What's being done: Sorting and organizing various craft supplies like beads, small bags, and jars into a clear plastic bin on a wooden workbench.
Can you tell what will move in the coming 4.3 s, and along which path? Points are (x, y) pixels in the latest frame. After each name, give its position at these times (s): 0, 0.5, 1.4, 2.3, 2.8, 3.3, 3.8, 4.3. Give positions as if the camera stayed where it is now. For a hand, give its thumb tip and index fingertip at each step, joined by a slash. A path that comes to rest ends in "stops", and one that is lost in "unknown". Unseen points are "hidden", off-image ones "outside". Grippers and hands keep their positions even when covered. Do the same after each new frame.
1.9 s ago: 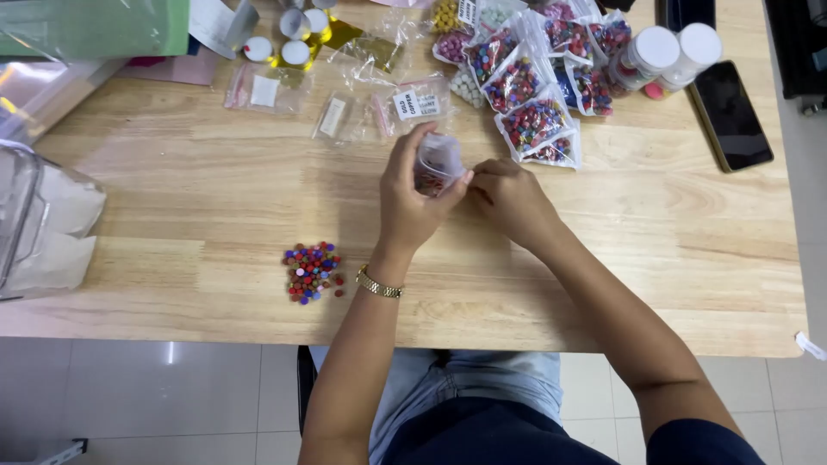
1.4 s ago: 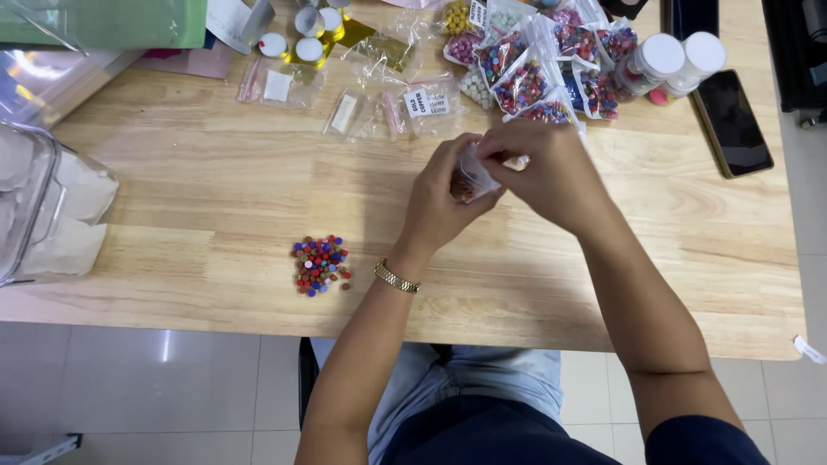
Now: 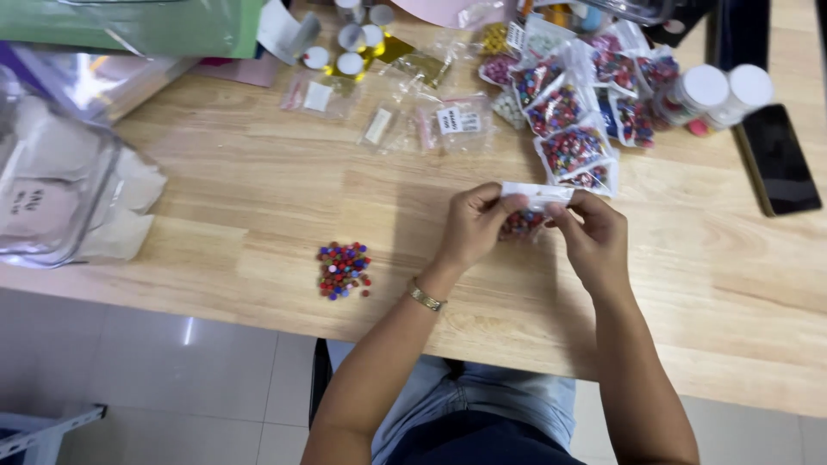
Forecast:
clear plastic bin: hidden outside outside (602, 325) (572, 296) (579, 292) stops
bag of mixed-color beads: (530, 213) (600, 212) (662, 206) (825, 238) (681, 245) (624, 151) (599, 185) (583, 170)
left hand: (523, 195)/(513, 209) (616, 204)/(577, 226) (161, 52)/(151, 61) (436, 338)/(424, 264) (455, 343)/(413, 272) (502, 51)/(527, 28) (512, 44)/(523, 28) (564, 132)/(560, 97)
right hand: (551, 204)/(552, 206) (617, 203)/(589, 227) (678, 202)/(675, 213) outside (699, 259)/(693, 239) (646, 134)/(638, 100) (603, 182)/(604, 125) (606, 164)/(615, 158)

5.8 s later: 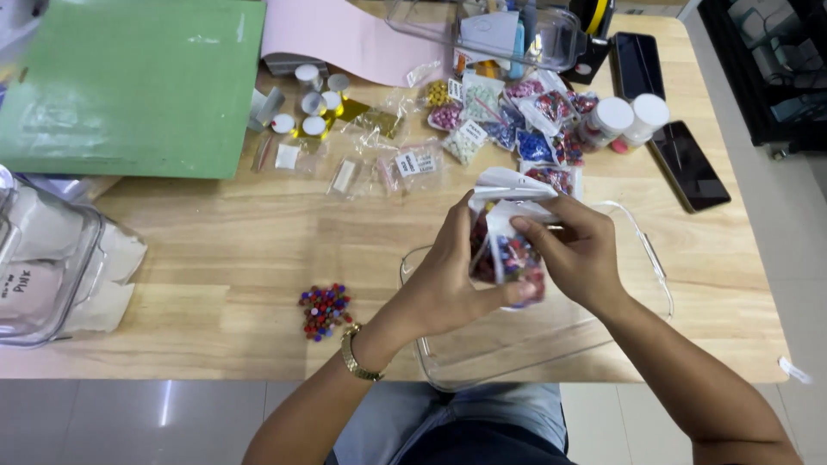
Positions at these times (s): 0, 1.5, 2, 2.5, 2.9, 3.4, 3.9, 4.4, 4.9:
clear plastic bin: (536, 297) (472, 320) (492, 315) stops
bag of mixed-color beads: (517, 252) (556, 339) (558, 340) (467, 339) (467, 339) (467, 339) (463, 346) (542, 344) (554, 346)
stack of mixed-color bead bags: (498, 213) (588, 328) (591, 334) (553, 317) (553, 317) (553, 317) (527, 338) (586, 348) (590, 348)
white-backed bag of mixed beads: (583, 103) (583, 103) (589, 97) (596, 79) (658, 62) (512, 184) (393, 324) (430, 325) (488, 336)
white-backed bag of mixed beads: (549, 110) (549, 110) (549, 110) (549, 110) (555, 98) (466, 150) (362, 304) (420, 323) (433, 303)
left hand: (535, 300)/(487, 189) (546, 351)/(577, 291) (535, 359)/(562, 286) (574, 158)/(590, 121) (542, 96)/(543, 100) (443, 170)/(448, 152) (398, 327)/(379, 280) (422, 350)/(433, 312) (452, 332)/(486, 294)
right hand: (518, 219)/(525, 213) (610, 291)/(609, 261) (590, 101)/(592, 73) (603, 76)/(589, 69) (683, 60)/(683, 30) (548, 217)/(569, 199) (487, 370)/(427, 325) (558, 315)/(538, 333) (590, 358)/(561, 337)

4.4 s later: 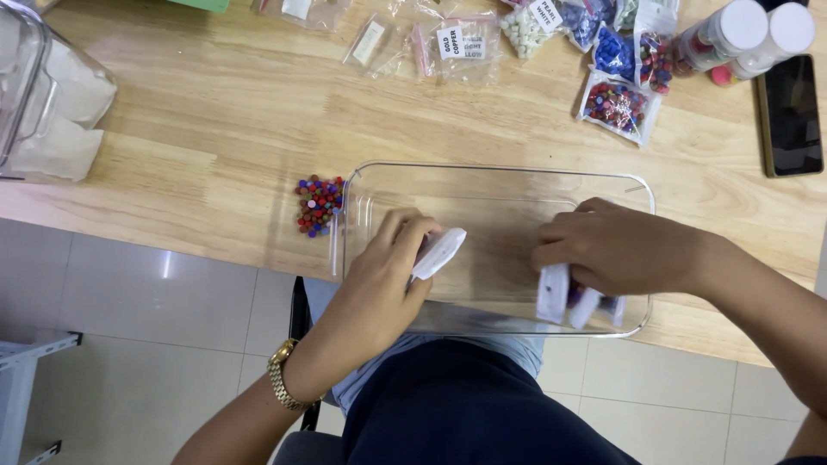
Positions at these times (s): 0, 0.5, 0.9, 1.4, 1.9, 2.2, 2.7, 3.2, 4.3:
clear plastic bin: (496, 248) (496, 248) (496, 248) (496, 248) (515, 259) (526, 206) (548, 167) (556, 151) (627, 158)
bag of mixed-color beads: (553, 292) (573, 296) (581, 300) (592, 302) (586, 302) (589, 307) (544, 314) stops
stack of mixed-color bead bags: (594, 302) (600, 303) (603, 298) (607, 308) (604, 314) (586, 279) (549, 217) (545, 226) (558, 266)
white-backed bag of mixed beads: (439, 253) (504, 277) (499, 273) (486, 226) (486, 226) (486, 226) (486, 226) (486, 226) hidden
white-backed bag of mixed beads: (426, 248) (446, 226) (433, 213) (439, 216) (507, 212) stops
left hand: (422, 276)/(443, 237) (457, 260)/(506, 227) (440, 240)/(467, 232) (454, 276)/(478, 253) (376, 257)/(349, 242) (375, 172)/(367, 166) (441, 88)/(423, 87) (466, 74)/(499, 3) (600, 45)/outside
right hand: (580, 264)/(551, 280) (601, 316)/(577, 290) (608, 302)/(580, 294) (621, 288)/(579, 292) (606, 294)/(574, 292) (606, 301)/(572, 296) (577, 251)/(558, 236) (587, 265)/(545, 245) (557, 259)/(552, 253)

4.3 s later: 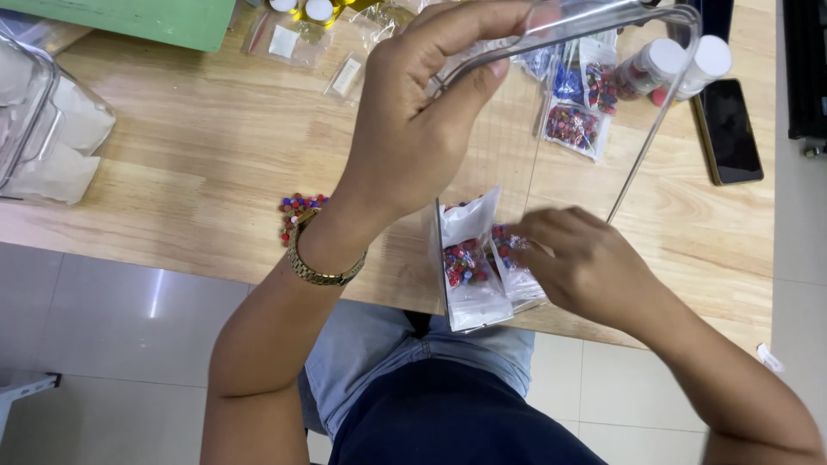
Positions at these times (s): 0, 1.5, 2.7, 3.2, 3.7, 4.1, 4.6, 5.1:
clear plastic bin: (543, 149) (418, 144) (384, 134) (384, 126) (364, 139) (361, 130) (366, 136) (364, 120)
stack of mixed-color bead bags: (517, 262) (460, 234) (460, 234) (460, 234) hidden hidden hidden hidden
bag of mixed-color beads: (572, 128) (561, 135) (580, 126) (513, 230) (408, 254) stops
bag of mixed-color beads: (600, 81) (600, 81) (591, 107) (527, 225) (454, 199) (441, 207) stops
bag of royal blue beads: (567, 83) (567, 83) (567, 83) (567, 83) (567, 83) (567, 83) (556, 87) (578, 46)
bag of mint green beads: (586, 38) (586, 38) (586, 38) (586, 38) (586, 38) (586, 38) (586, 38) (598, 26)
left hand: (506, 59)/(547, 14) (296, 131)/(306, 59) (268, 136)/(275, 74) (305, 137)/(318, 75) (302, 159)/(326, 98) (291, 160)/(311, 98) (249, 156)/(257, 100) (242, 139)/(249, 93)
right hand: (517, 257)/(512, 252) (556, 151)/(559, 129) (589, 136)/(568, 100) (479, 252)/(482, 220) (429, 229)/(433, 193) (406, 237)/(408, 212) (546, 102)/(560, 60) (566, 75)/(576, 12)

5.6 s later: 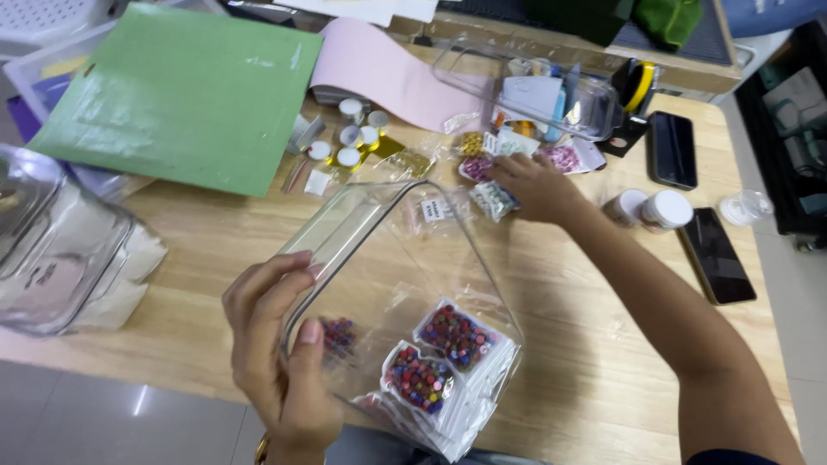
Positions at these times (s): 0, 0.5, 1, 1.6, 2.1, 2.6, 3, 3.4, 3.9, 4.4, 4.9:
clear plastic bin: (401, 310) (406, 295) (403, 295) (410, 289) (396, 305) (399, 307) (389, 305) (389, 319) (396, 314) stops
bag of royal blue beads: (576, 208) (596, 269) (473, 340) (427, 349) (386, 356) stops
bag of mint green beads: (578, 195) (568, 251) (441, 317) (446, 331) (425, 317) (425, 317) (425, 317) hidden hidden hidden hidden
bag of pearl white beads: (492, 199) (510, 236) (378, 388) (378, 388) (378, 388) (378, 388) (378, 388) hidden hidden hidden hidden
bag of mint green beads: (513, 162) (513, 162) (513, 162) (513, 162) (513, 162) (528, 164) (464, 315) (413, 310) (424, 299) (424, 299) hidden
bag of yellow beads: (477, 143) (477, 143) (477, 143) (477, 143) (477, 143) (477, 143) (477, 143) (477, 143) (475, 140) (489, 173) (461, 343)
bag of magenta beads: (476, 168) (476, 168) (476, 168) (476, 168) (476, 168) (476, 168) (476, 168) (476, 168) (476, 168) (474, 179) (409, 309)
left hand: (309, 322)/(317, 278) (283, 333)/(303, 282) (275, 345)/(301, 289) (284, 352)/(307, 291) (264, 339)/(290, 286) (268, 328)/(293, 282) (264, 326)/(286, 279) (275, 346)/(294, 296) (275, 338)/(289, 296) (270, 328)/(289, 286) (287, 365)/(294, 299)
right hand: (511, 205)/(484, 170) (547, 286)/(543, 219) (436, 345)/(456, 284) (330, 370)/(374, 332) (498, 262)/(494, 284) (538, 169)/(521, 165) (468, 320)/(447, 302) (387, 344)/(394, 327) (475, 150)/(474, 128) (502, 189)/(474, 157) (453, 340)/(446, 290)

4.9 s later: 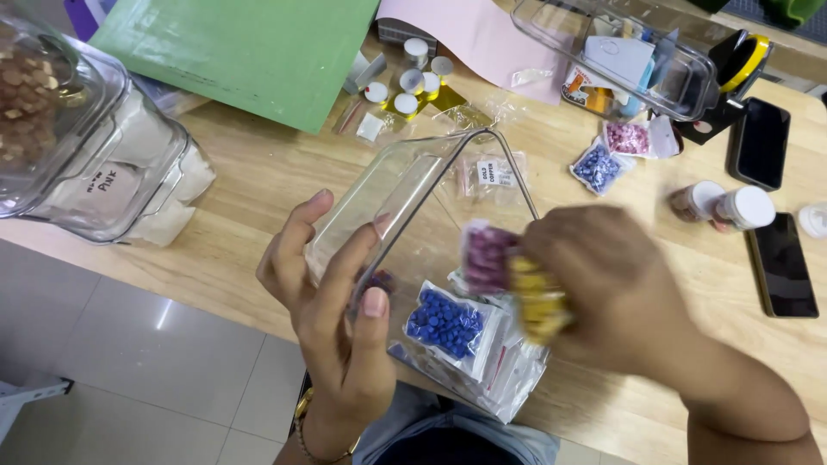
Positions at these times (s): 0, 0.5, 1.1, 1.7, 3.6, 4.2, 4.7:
clear plastic bin: (437, 265) (445, 269) (437, 265) (434, 265) (666, 341) stops
bag of yellow beads: (538, 300) (410, 319) (424, 302) (424, 302) hidden hidden hidden
bag of magenta beads: (488, 257) (456, 259) (460, 251) (460, 251) hidden hidden hidden
bag of pink beads: (631, 138) (631, 138) (622, 135) (597, 179) (630, 314) stops
bag of lavender-blue beads: (597, 168) (597, 168) (597, 168) (574, 179) (616, 358) stops
empty bag labeled Gold Copper: (488, 173) (488, 173) (488, 173) (488, 173) (488, 173) (510, 212) (488, 238)
left hand: (373, 290)/(378, 227) (364, 302)/(368, 234) (344, 274)/(349, 212) (338, 271)/(343, 207) (479, 249)/(489, 233) (487, 225)/(484, 229) (493, 159)/(469, 90)
right hand: (517, 298)/(520, 245) (385, 332)/(411, 263) (632, 145)/(622, 120) (593, 196)/(581, 162) (781, 398)/(762, 391) (759, 415)/(744, 400) (699, 399)/(688, 387)

